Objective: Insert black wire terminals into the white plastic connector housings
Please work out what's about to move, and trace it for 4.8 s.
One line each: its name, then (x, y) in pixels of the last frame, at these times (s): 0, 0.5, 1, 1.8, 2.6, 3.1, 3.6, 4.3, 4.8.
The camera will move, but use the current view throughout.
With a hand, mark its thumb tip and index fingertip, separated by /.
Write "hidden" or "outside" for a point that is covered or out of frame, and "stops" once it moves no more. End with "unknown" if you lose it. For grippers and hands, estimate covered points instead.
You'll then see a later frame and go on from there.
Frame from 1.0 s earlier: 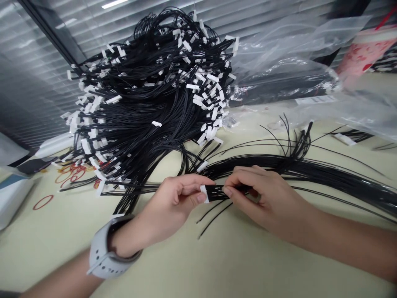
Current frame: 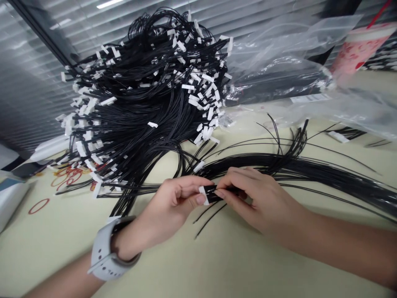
black wire harness with wide white connector: (208, 195) (209, 200) (211, 204) (210, 189) (211, 193) (212, 195) (212, 199) (212, 204) (205, 179)
left hand: (210, 196)/(214, 185) (214, 202)/(221, 195) (215, 206)/(221, 195) (209, 190)/(214, 175) (214, 194)/(218, 180) (216, 197)/(220, 183) (213, 200)/(219, 186) (214, 205)/(221, 187) (203, 182)/(207, 172)
right hand: (222, 189)/(222, 197) (224, 194)/(216, 198) (228, 200)/(222, 211) (227, 182)/(222, 188) (231, 191)/(221, 194) (225, 186)/(226, 193) (229, 193)/(227, 200) (223, 197)/(224, 206) (221, 214)/(217, 223)

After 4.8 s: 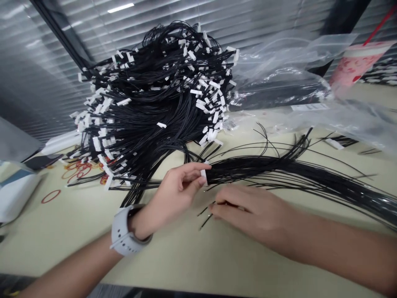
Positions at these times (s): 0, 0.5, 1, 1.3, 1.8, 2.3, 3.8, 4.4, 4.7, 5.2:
black wire harness with wide white connector: (211, 175) (210, 178) (209, 177) (211, 179) (211, 179) (213, 183) (215, 185) (214, 185) (215, 187) (215, 192)
black wires with metal terminals: (214, 212) (219, 216) (226, 182) (225, 181) (225, 187) (224, 187) (224, 190) (223, 190) (223, 193) (221, 198)
left hand: (209, 177)/(213, 169) (207, 180)/(211, 171) (208, 178)/(212, 170) (209, 181)/(213, 172) (208, 180)/(212, 172) (212, 185)/(217, 176) (214, 187)/(218, 178) (213, 185)/(218, 176) (215, 188)/(220, 180) (220, 194)/(224, 183)
right hand: (225, 205)/(221, 214) (231, 205)/(228, 211) (231, 178)/(230, 185) (232, 178)/(232, 186) (234, 183)/(235, 194) (233, 184)/(235, 193) (228, 185)/(233, 196) (229, 185)/(234, 195) (228, 188)/(230, 195) (228, 193)/(228, 200)

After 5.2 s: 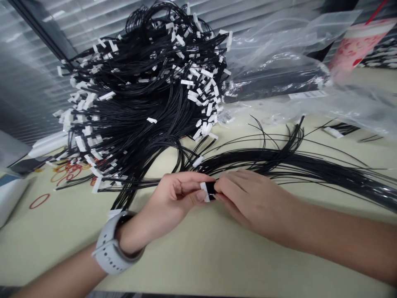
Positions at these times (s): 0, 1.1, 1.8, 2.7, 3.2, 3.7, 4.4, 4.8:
black wire harness with wide white connector: (208, 190) (209, 188) (207, 184) (207, 182) (208, 184) (209, 181) (196, 169) (200, 173)
black wires with metal terminals: (215, 196) (213, 193) (212, 188) (213, 192) (214, 193) hidden hidden hidden
black wires with metal terminals: hidden hidden hidden hidden hidden hidden (214, 199) (221, 178)
left hand: (213, 193)/(218, 181) (212, 188)/(216, 177) (210, 184)/(215, 176) (209, 182)/(213, 173) (209, 186)/(214, 177) (211, 182)/(217, 172) (194, 169)/(196, 161) (200, 172)/(202, 165)
right hand: (222, 190)/(223, 198) (221, 188)/(219, 195) (216, 185)/(216, 194) (220, 190)/(217, 194) (223, 191)/(217, 194) (224, 195)/(219, 205) (229, 188)/(226, 197) (225, 175)/(227, 183)

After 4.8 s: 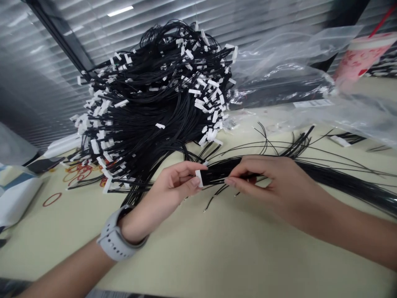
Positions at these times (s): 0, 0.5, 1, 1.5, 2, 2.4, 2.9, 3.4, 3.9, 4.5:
black wire harness with wide white connector: (207, 177) (207, 178) (207, 179) (211, 185) (212, 192) (207, 179) (206, 178) (210, 182) (210, 185) (214, 189)
black wires with metal terminals: (227, 182) (231, 178) (230, 179) (223, 188) (222, 193) (223, 186) (228, 189) (227, 188) (227, 189) (241, 197)
left hand: (207, 176)/(209, 169) (206, 178)/(209, 170) (207, 179)/(211, 174) (212, 186)/(217, 177) (213, 193)/(219, 187) (207, 177)/(210, 171) (207, 177)/(209, 171) (210, 182)/(213, 175) (214, 187)/(215, 179) (217, 190)/(218, 181)
right hand: (232, 180)/(233, 187) (238, 176)/(239, 183) (236, 179)/(238, 187) (229, 187)/(230, 193) (228, 191)/(228, 199) (227, 184)/(221, 186) (241, 191)/(214, 172) (236, 184)/(221, 176) (238, 185)/(218, 169) (244, 193)/(230, 184)

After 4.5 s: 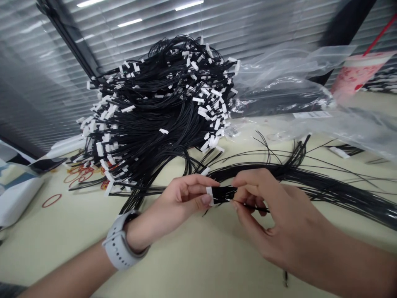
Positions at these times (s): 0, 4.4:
bundle of loose black wires: (316, 182) (323, 196)
clear plastic bag: (338, 126) (293, 113)
left hand: (219, 196)/(220, 187) (226, 205)/(239, 193)
right hand: (246, 200)/(232, 190) (265, 121)/(267, 116)

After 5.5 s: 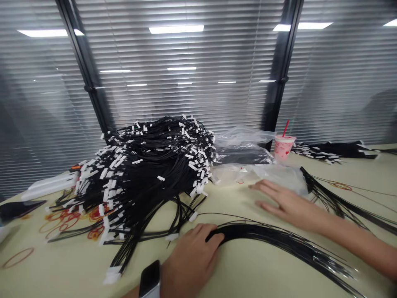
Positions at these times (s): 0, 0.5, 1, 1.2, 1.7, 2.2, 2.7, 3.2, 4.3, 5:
bundle of loose black wires: (279, 239) (267, 227) (254, 225) (258, 230) (222, 242) stops
clear plastic bag: (261, 175) (256, 170) (252, 164) (250, 175) stops
black wire harness with small white connectors: hidden hidden hidden hidden hidden hidden (176, 205) (195, 177) (217, 199) (225, 212)
left hand: (215, 247)/(226, 237) (213, 247)/(224, 239) (214, 249)/(223, 238) (212, 250)/(223, 237) (172, 201)/(176, 199) (164, 203)/(171, 195) (170, 196)/(171, 200) (174, 197)/(173, 191) (189, 221)/(188, 207) (196, 235)/(200, 222)
right hand: (258, 203)/(249, 188) (233, 174)/(235, 170) (229, 165)/(228, 161) (238, 180)/(233, 174) (199, 211)/(199, 209) (181, 201)/(181, 200) (184, 206)/(186, 209) (215, 172)/(219, 175) (208, 214)/(206, 218) (208, 229)/(210, 238)

